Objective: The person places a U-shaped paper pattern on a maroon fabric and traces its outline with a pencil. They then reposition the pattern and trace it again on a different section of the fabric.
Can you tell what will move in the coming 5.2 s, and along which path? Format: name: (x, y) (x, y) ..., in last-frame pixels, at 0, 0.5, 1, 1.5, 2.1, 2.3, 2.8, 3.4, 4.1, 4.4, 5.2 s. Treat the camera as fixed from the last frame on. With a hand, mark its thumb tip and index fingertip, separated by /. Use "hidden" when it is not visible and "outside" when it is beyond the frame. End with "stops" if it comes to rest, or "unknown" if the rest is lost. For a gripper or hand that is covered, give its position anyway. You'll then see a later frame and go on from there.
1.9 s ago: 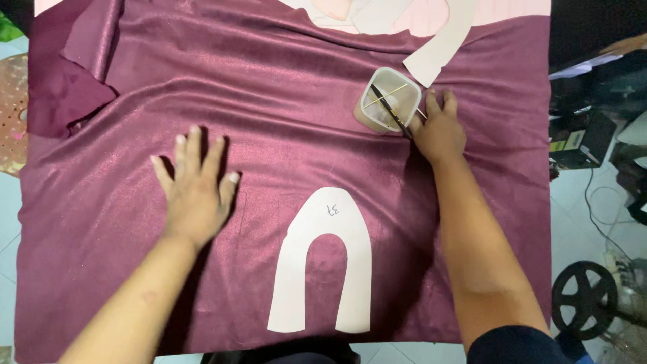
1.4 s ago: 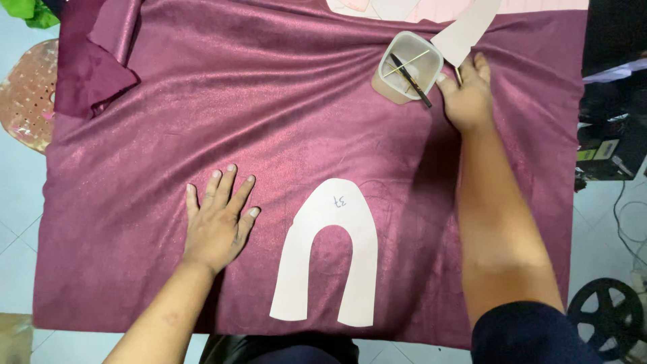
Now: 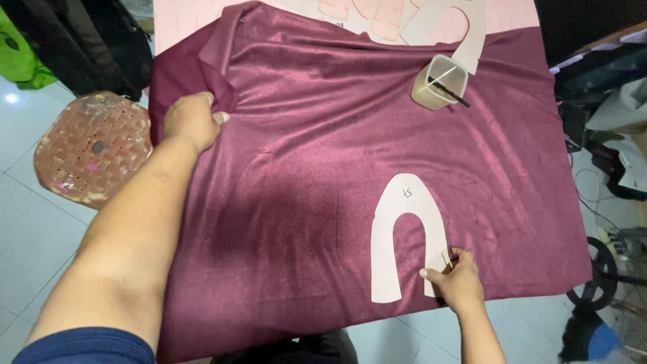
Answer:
U-shaped paper pattern marked 37: (407, 203) (406, 204) (412, 201) (452, 209) (424, 185) (368, 167) (319, 161) (321, 169) stops
maroon fabric: (354, 177) (355, 176) (357, 171) (358, 168) (379, 176) (379, 176) (379, 176) (379, 176) (372, 182) stops
thin marking pen: (447, 261) (445, 264) (432, 260) (474, 279) (453, 245) (428, 233) (367, 205) (391, 241) (458, 240) (551, 251) (593, 261)
left hand: (230, 114)/(214, 104) (276, 141)/(274, 111) (284, 125)/(275, 94) (358, 166)/(355, 137) (296, 209)/(292, 190) (293, 260)/(286, 228) (285, 263)/(268, 230) (237, 285)/(225, 252) (218, 285)/(204, 253) (174, 295)/(126, 279) (115, 332)/(112, 338)
right hand: (421, 272)/(457, 250) (418, 273)/(455, 251) (412, 271)/(441, 261) (458, 270)/(458, 277) (434, 244)/(430, 239) (396, 219)/(390, 213) (354, 211)/(352, 200) (382, 240)/(388, 219) (454, 237)/(464, 224) (538, 243)/(561, 248) (568, 256)/(568, 254)

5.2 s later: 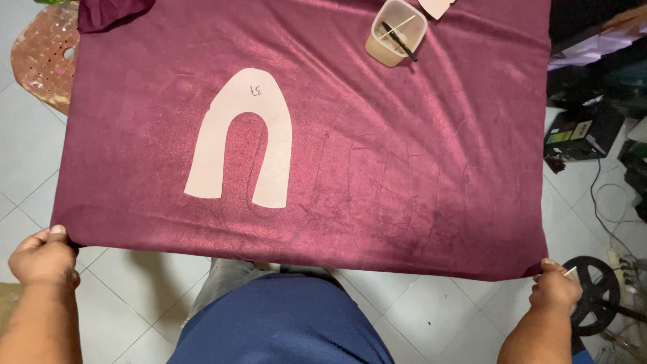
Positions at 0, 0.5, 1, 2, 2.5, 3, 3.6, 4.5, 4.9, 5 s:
thin marking pen: (569, 272) (343, 205) (354, 175) (292, 179) hidden hidden (322, 200) (323, 193) stops
left hand: (60, 225)/(59, 231) (233, 197)/(227, 165) (241, 195)/(238, 162) (265, 130)/(266, 98) (236, 177)/(228, 144) (219, 191)/(218, 166) (220, 196)/(222, 169) (222, 181)/(216, 163) (220, 188)/(213, 170) (220, 188)/(212, 169)
right hand: (544, 262)/(544, 261) (338, 206)/(347, 183) (357, 171)/(358, 155) (291, 189)/(298, 163) outside outside (304, 204)/(316, 180) (302, 194)/(313, 175) (305, 200)/(313, 178) (312, 195)/(317, 178)

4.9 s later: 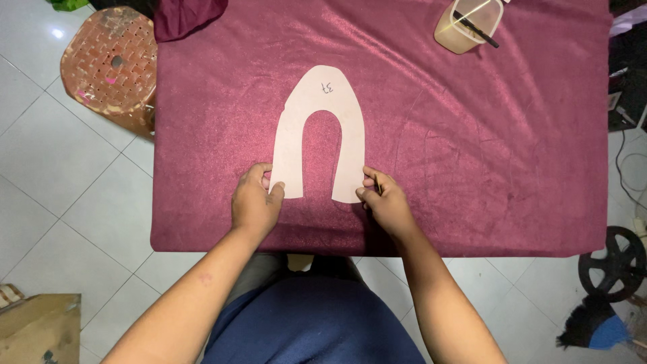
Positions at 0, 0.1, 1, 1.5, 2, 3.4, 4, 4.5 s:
left hand: (280, 186)/(271, 169) (280, 186)/(270, 168) (277, 186)/(269, 164) (268, 190)/(272, 168) (276, 202)/(270, 168) stops

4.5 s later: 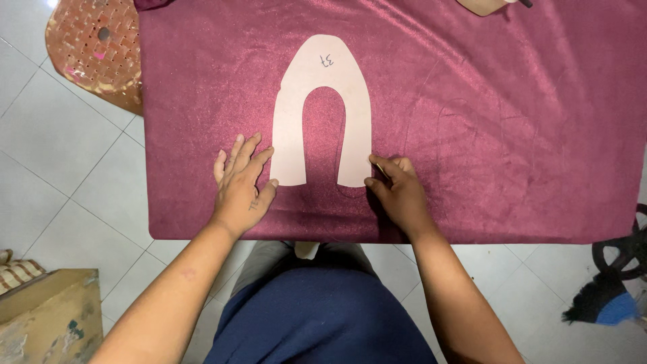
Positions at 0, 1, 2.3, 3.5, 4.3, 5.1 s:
thin marking pen: (382, 172) (369, 149) (369, 161) (393, 170) (385, 179) (386, 178)
left hand: (274, 184)/(272, 152) (293, 184)/(285, 153) (285, 184)/(273, 151) (284, 179)/(275, 145) (273, 186)/(279, 135) (275, 179)/(287, 137)
right hand: (367, 182)/(371, 158) (358, 165)/(371, 131) (354, 170)/(363, 138) (385, 172)/(383, 161) (367, 181)/(375, 165) (375, 183)/(378, 164)

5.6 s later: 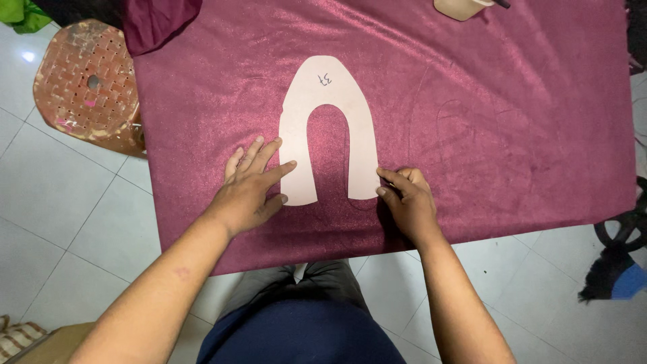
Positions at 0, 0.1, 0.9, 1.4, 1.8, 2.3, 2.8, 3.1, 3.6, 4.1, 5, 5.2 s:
thin marking pen: (390, 185) (390, 185) (381, 188) (314, 165) (299, 185) (301, 167) (302, 180) (301, 176) (300, 153) (302, 99) (315, 69) (312, 76)
left hand: (281, 201)/(295, 165) (282, 198)/(295, 165) (353, 197)/(325, 154) (361, 187)/(335, 145) (363, 174)/(328, 142) (371, 182)/(348, 145) (369, 176)/(341, 138) (368, 175)/(346, 139) (369, 181)/(337, 145) (347, 160)/(334, 137) (333, 170)/(339, 121) (330, 171)/(344, 113)
right hand: (380, 191)/(380, 172) (379, 192)/(380, 172) (374, 200)/(379, 173) (327, 159)/(321, 157) (302, 179)/(302, 179) (304, 167)/(304, 161) (305, 183)/(307, 180) (306, 178)/(308, 174) (304, 145)/(309, 143) (305, 90)/(308, 87) (318, 64)/(322, 62) (316, 67)/(320, 65)

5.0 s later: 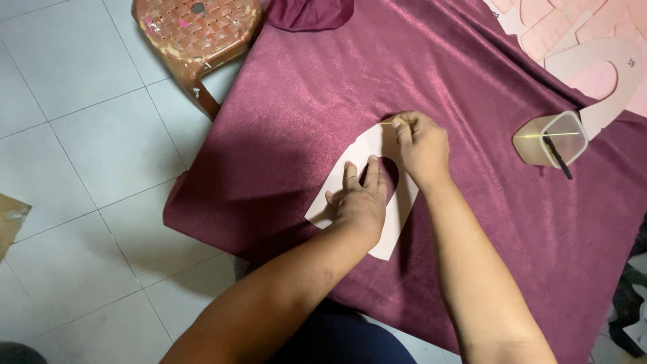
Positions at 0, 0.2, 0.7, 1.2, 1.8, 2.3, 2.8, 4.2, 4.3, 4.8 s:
thin marking pen: (389, 122) (383, 126) (401, 118) (414, 127) (420, 134) (420, 149) (410, 195) (397, 234) (392, 244) (389, 254)
left hand: (350, 210)/(378, 173) (347, 209)/(387, 170) (344, 221)/(398, 171) (340, 201)/(378, 180) (364, 209)/(396, 167) (362, 207)/(393, 169) (359, 210)/(391, 166) (360, 242)/(395, 179) stops
right hand: (395, 121)/(398, 121) (392, 123)/(394, 122) (409, 117)/(411, 116) (421, 127)/(422, 125) (427, 134)/(427, 132) (429, 148)/(427, 148) (414, 195)/(413, 191) (404, 242)/(403, 237) (400, 250)/(400, 245) (397, 263)/(396, 257)

